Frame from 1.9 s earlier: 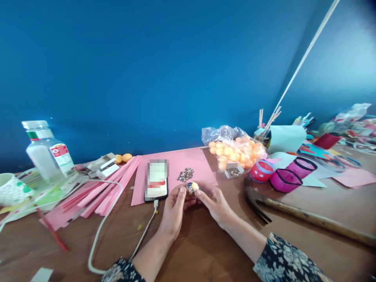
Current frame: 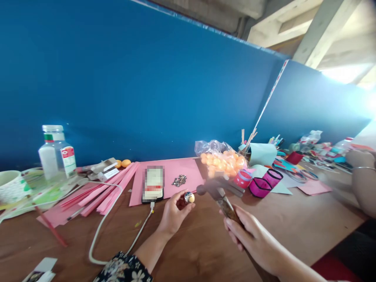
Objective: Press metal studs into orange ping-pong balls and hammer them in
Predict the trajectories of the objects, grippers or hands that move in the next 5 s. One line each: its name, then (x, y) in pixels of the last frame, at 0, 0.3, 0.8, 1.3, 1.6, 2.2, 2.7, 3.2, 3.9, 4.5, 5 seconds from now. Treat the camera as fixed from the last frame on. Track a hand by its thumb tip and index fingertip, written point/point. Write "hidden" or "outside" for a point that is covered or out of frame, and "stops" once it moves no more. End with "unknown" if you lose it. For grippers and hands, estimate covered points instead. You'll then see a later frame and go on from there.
claw hammer with wooden handle: (236, 222) (228, 222) (225, 221) (224, 221) (224, 219) (224, 219) (224, 216) (225, 214) (222, 217) stops
right hand: (227, 219)/(224, 221) (220, 222)/(222, 226) (218, 218)/(222, 226) (217, 222)/(220, 226) (217, 222)/(218, 223) (217, 220)/(221, 227) (218, 212)/(217, 218) (218, 210)/(214, 213) (214, 216)/(215, 223) (214, 217)/(216, 226) (214, 218)/(216, 227)

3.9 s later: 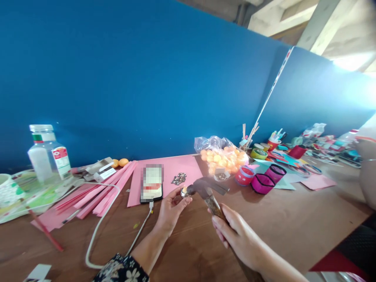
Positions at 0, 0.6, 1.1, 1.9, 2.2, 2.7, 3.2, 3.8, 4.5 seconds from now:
orange ping-pong ball with metal studs: (185, 193) (186, 193) (184, 191) (183, 194) (184, 194) (185, 196) (187, 196) (184, 192) (192, 199)
claw hammer with wooden handle: (223, 219) (222, 220) (221, 221) (218, 225) (219, 225) (222, 222) (223, 220) (269, 222) (264, 218)
left hand: (192, 198)/(186, 185) (191, 198)/(187, 191) (192, 198)/(186, 185) (192, 200)/(182, 193) (191, 200)/(182, 190) (191, 201)/(185, 189) (192, 202)/(186, 191) (189, 197)/(183, 187) (196, 205)/(191, 192)
right hand: (215, 217)/(216, 224) (216, 218)/(218, 227) (215, 219)/(218, 228) (213, 224)/(212, 226) (212, 225)/(213, 227) (216, 219)/(215, 224) (216, 217)/(214, 222) (246, 212)/(242, 205) (241, 198)/(237, 189)

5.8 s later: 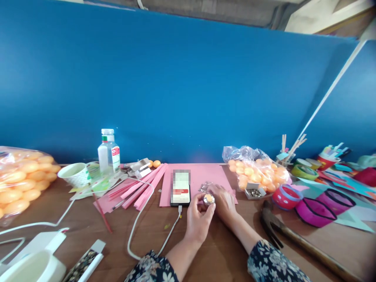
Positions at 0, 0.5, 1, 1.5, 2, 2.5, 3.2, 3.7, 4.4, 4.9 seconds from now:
orange ping-pong ball with metal studs: (209, 200) (209, 200) (217, 206) (219, 207) (218, 205) (221, 210) (219, 207) (219, 207) (211, 200) (208, 198)
small metal stud: hidden hidden hidden hidden hidden hidden hidden hidden (215, 185) (218, 192)
left hand: (213, 204)/(207, 195) (215, 204)/(208, 194) (221, 212)/(215, 200) (222, 213)/(218, 201) (222, 212)/(216, 200) (225, 216)/(220, 203) (223, 214)/(218, 201) (223, 213)/(217, 201) (215, 205)/(209, 194) (212, 202)/(206, 190)
right hand: (211, 194)/(210, 195) (215, 189)/(212, 187) (217, 189)/(213, 189) (216, 190)/(212, 183) (212, 190)/(207, 188) (220, 186)/(215, 185) (217, 190)/(215, 188) (217, 191)/(213, 189) (219, 186)/(216, 184) (220, 194)/(218, 193)

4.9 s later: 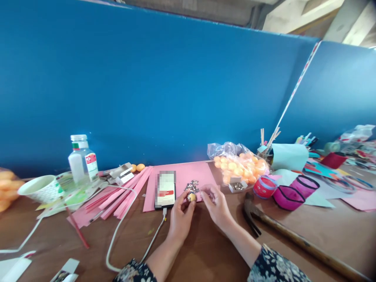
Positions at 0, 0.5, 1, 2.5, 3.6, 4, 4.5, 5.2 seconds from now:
small metal stud: (200, 191) (197, 196) stops
right hand: (202, 193)/(201, 192) (198, 197)/(198, 197) (198, 198)/(197, 199) (196, 198)/(196, 203) stops

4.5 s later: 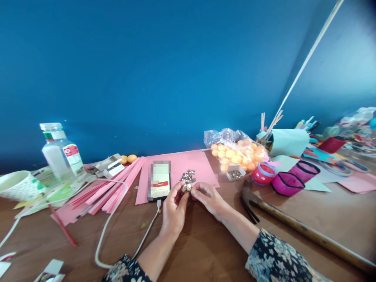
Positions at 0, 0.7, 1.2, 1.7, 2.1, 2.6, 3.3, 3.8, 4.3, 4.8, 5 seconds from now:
orange ping-pong ball with metal studs: (187, 188) (187, 188) (188, 189) (188, 188) (188, 189) (189, 188) (194, 182) (197, 182) (189, 204) (155, 259) (155, 259)
left hand: (188, 192)/(184, 181) (189, 192)/(185, 181) (189, 193)/(186, 182) (189, 192)/(185, 181) (187, 190)/(184, 180) (183, 188)/(185, 182) (175, 187)/(182, 182) (178, 187)/(185, 184) (157, 187)/(166, 179) (98, 248)/(114, 232) (98, 277)/(108, 258)
right hand: (192, 190)/(194, 195) (193, 190)/(193, 193) (192, 190)/(193, 192) (194, 188)/(194, 189) (192, 190)/(193, 185) (192, 191)/(191, 181) (201, 181)/(194, 176) (203, 177)/(195, 182) (194, 192)/(187, 185) (207, 180)/(201, 175) (205, 182)/(199, 177)

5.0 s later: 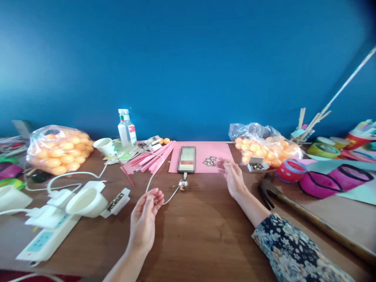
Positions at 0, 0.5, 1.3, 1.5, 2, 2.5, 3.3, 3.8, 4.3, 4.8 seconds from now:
orange ping-pong ball with metal studs: (183, 186) (183, 186) (215, 171) (215, 170) (214, 164) (210, 163) stops
left hand: (152, 197)/(155, 192) (178, 207)/(180, 198) (210, 174)/(212, 164) (209, 172)/(210, 163) (211, 172)/(210, 161) (206, 172)/(205, 163) stops
right hand: (225, 163)/(220, 159) (222, 165)/(217, 162) (217, 168)/(212, 164) (217, 169)/(212, 165) (214, 170)/(213, 163) (212, 171)/(210, 164) (211, 173)/(210, 164) (211, 174)/(209, 163) (213, 172)/(210, 164) (214, 171)/(212, 163)

